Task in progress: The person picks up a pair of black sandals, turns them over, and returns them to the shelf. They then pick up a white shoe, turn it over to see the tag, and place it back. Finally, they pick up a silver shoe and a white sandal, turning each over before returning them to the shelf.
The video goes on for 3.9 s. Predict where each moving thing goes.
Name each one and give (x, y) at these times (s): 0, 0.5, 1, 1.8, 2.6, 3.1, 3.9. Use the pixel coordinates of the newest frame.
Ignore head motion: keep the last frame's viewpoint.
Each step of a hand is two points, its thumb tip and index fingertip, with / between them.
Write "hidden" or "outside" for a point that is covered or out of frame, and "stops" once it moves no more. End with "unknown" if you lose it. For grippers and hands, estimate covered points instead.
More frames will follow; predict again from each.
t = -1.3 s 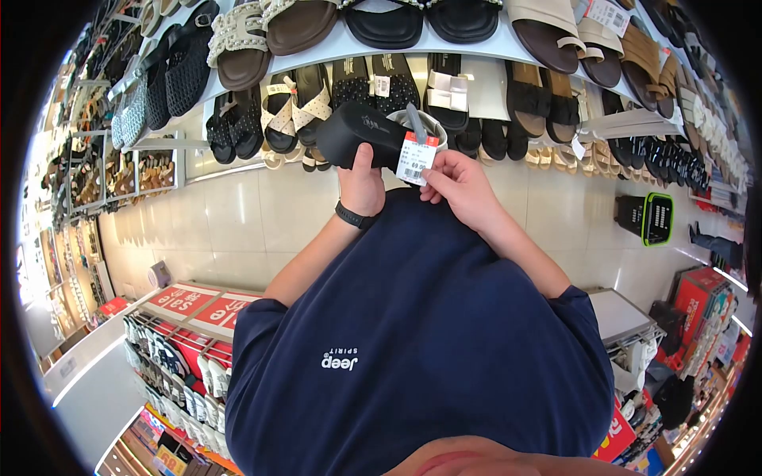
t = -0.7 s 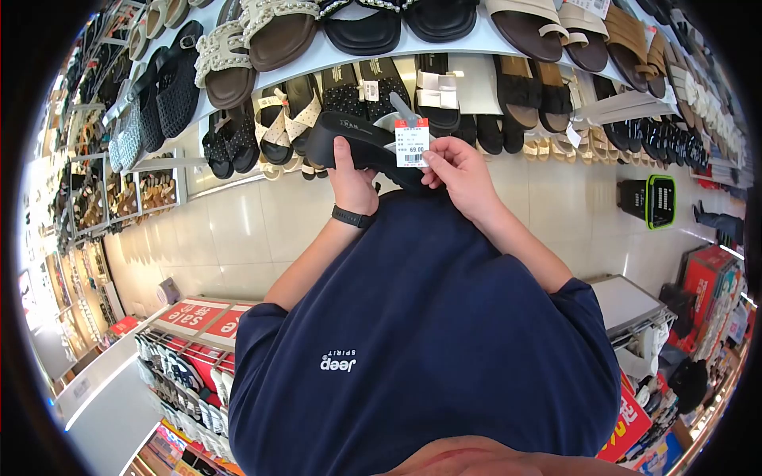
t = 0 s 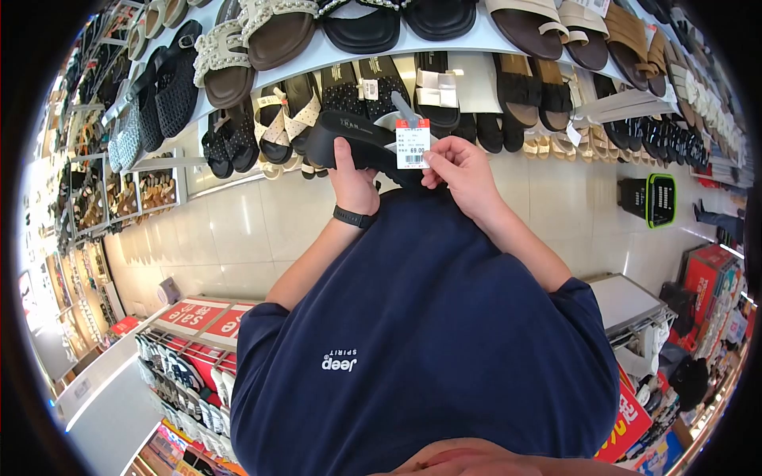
black slide sandal with white straps: (371, 149) (373, 147) (376, 144) (483, 108) (489, 92) (474, 89) (497, 90)
left hand: (331, 141)/(354, 130) (332, 140)/(350, 129) (309, 156)/(334, 127) (416, 151)/(422, 135) (429, 173)/(438, 170) (431, 179)/(435, 181) (462, 179)/(456, 188)
right hand: (428, 153)/(428, 155) (433, 150)/(432, 154) (471, 137)/(460, 140) (503, 146)/(491, 138) (497, 108)/(492, 108) (492, 113)/(481, 122) (499, 216)/(501, 218)

